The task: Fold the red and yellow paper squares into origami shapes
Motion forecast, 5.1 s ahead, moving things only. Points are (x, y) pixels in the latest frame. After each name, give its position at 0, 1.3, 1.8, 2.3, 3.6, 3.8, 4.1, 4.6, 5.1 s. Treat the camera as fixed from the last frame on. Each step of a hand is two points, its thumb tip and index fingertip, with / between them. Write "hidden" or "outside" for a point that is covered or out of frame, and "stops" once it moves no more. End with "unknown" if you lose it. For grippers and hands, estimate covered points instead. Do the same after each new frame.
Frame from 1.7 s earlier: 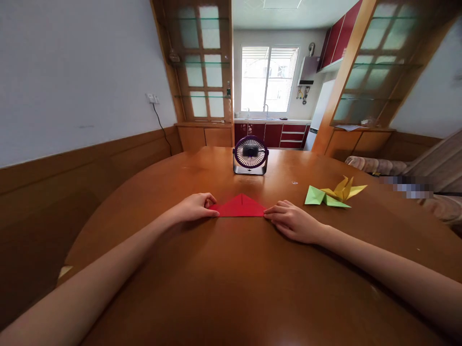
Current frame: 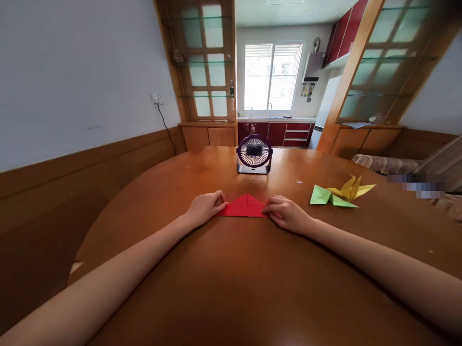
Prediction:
red origami paper: (245, 208) (246, 206) (246, 208) (247, 206) (248, 200) stops
left hand: (228, 204)/(223, 205) (221, 210)/(214, 198) (220, 215)/(224, 204) (227, 214)/(229, 214) (226, 204)/(230, 205) (225, 203)/(231, 201) (224, 199)/(230, 197) (226, 199)/(230, 197) (226, 196)/(229, 196)
right hand: (269, 212)/(262, 217) (277, 217)/(265, 220) (277, 220)/(269, 222) (274, 218)/(266, 218) (273, 210)/(267, 205) (272, 212)/(267, 207) (273, 210)/(269, 207) (273, 210)/(273, 210) (278, 199)/(273, 199)

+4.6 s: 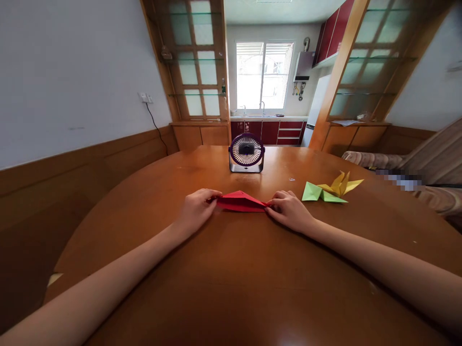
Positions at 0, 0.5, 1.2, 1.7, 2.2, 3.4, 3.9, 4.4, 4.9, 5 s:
red origami paper: (240, 201) (242, 198) (243, 195) (241, 187) (244, 187) (238, 209) (235, 211) (242, 211) stops
left hand: (217, 199)/(222, 197) (218, 196)/(221, 196) (233, 201)/(232, 196) (235, 204)/(232, 195) (235, 207)/(235, 196) (227, 215)/(229, 203) (231, 210)/(236, 203) (234, 214)/(239, 203) (235, 216)/(242, 203) (236, 216)/(243, 204)
right hand: (266, 208)/(266, 209) (270, 197)/(266, 198) (263, 195)/(257, 191) (242, 205)/(239, 198) (244, 209)/(236, 203) (245, 214)/(239, 205) (240, 222)/(236, 210) (253, 200)/(247, 198) (251, 212)/(247, 200) (251, 214)/(248, 200)

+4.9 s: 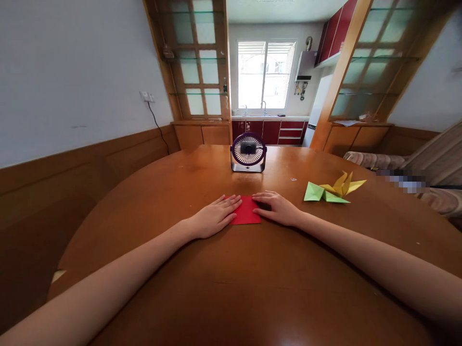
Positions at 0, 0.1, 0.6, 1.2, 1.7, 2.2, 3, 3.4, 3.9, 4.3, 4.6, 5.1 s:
left hand: (237, 215)/(244, 202) (238, 215)/(245, 203) (238, 216)/(243, 201) (233, 220)/(237, 196) (232, 222)/(238, 199) (239, 220)/(241, 201) (232, 223)/(231, 193) (230, 218)/(234, 202) (250, 223)/(246, 199) (251, 230)/(246, 204) stops
right hand: (253, 211)/(249, 200) (253, 213)/(250, 200) (256, 225)/(249, 200) (261, 230)/(245, 215) (264, 233)/(246, 222) (263, 235)/(245, 225) (265, 229)/(253, 228) (264, 226)/(259, 228) (256, 215)/(248, 199) (254, 220)/(248, 201) (254, 221)/(248, 200) (255, 229)/(246, 205)

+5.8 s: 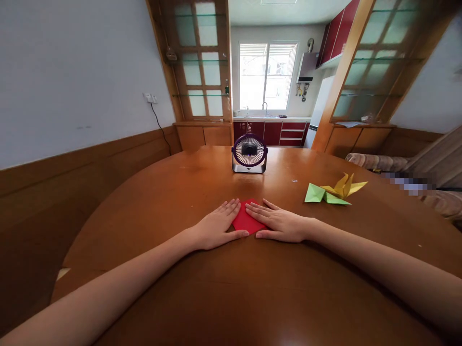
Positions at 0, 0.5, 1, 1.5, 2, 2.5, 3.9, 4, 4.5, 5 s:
red origami paper: (245, 219) (245, 221) (250, 218) (249, 223) (248, 221) (247, 222) (253, 222) stops
left hand: (248, 234)/(241, 205) (233, 241)/(242, 207) (235, 228)/(241, 216) (234, 220)/(235, 219) (232, 217)/(229, 212) (229, 216)/(231, 214) (244, 210)/(249, 201) stops
right hand: (257, 239)/(244, 210) (262, 233)/(252, 220) (266, 232)/(262, 226) (268, 217)/(271, 223) (267, 215)/(276, 219) (268, 217)/(257, 211) (260, 207)/(256, 202) (260, 204)/(257, 200) (261, 198)/(257, 201) (259, 197)/(255, 202)

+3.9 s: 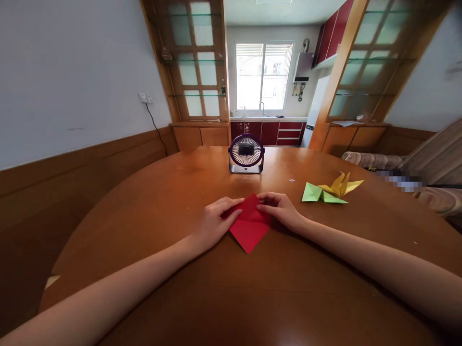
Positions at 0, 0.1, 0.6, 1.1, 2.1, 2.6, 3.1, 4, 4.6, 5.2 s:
red origami paper: (250, 223) (250, 223) (251, 223) (251, 223) (239, 223) (239, 224) (241, 222) (242, 222) (240, 219) (240, 216)
left hand: (240, 211)/(246, 201) (241, 211)/(248, 201) (240, 208)/(249, 200) (241, 207)/(246, 201) (235, 209)/(243, 205) (237, 214)/(245, 209) (239, 214)/(245, 206) (243, 216)/(243, 205) (220, 216)/(219, 193) (220, 202)/(223, 190)
right hand: (257, 208)/(253, 202) (257, 205)/(254, 201) (258, 199)/(254, 201) (256, 198)/(252, 202) (252, 218)/(241, 218) (254, 224)/(240, 220) (275, 224)/(259, 224) (272, 223)/(263, 225) (273, 222)/(269, 225) (274, 223)/(269, 226)

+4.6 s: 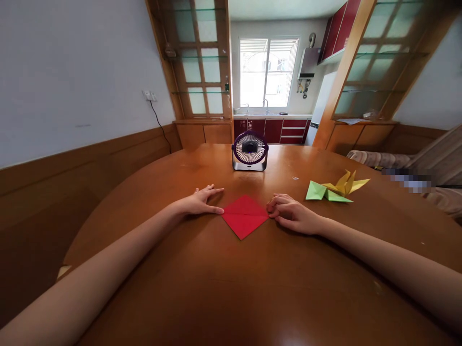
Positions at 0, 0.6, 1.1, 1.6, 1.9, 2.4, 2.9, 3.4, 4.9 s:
red origami paper: (243, 215) (244, 213) (245, 214) (245, 213) (248, 208) (250, 208) (248, 210) (257, 212) (255, 214)
left hand: (223, 212)/(223, 190) (223, 198)/(226, 187) (240, 207)/(239, 202) (240, 204)/(240, 195) (236, 199)/(240, 197) (234, 205)/(241, 209) (236, 210)/(245, 215) (244, 221)/(257, 222) (242, 224)/(247, 218)
right hand: (277, 219)/(272, 222) (277, 220)/(272, 222) (278, 219)/(272, 222) (271, 217)/(266, 212) (272, 211)/(264, 211) (274, 209)/(260, 203) (275, 215)/(257, 217) (273, 214)/(260, 210) (271, 217)/(261, 214)

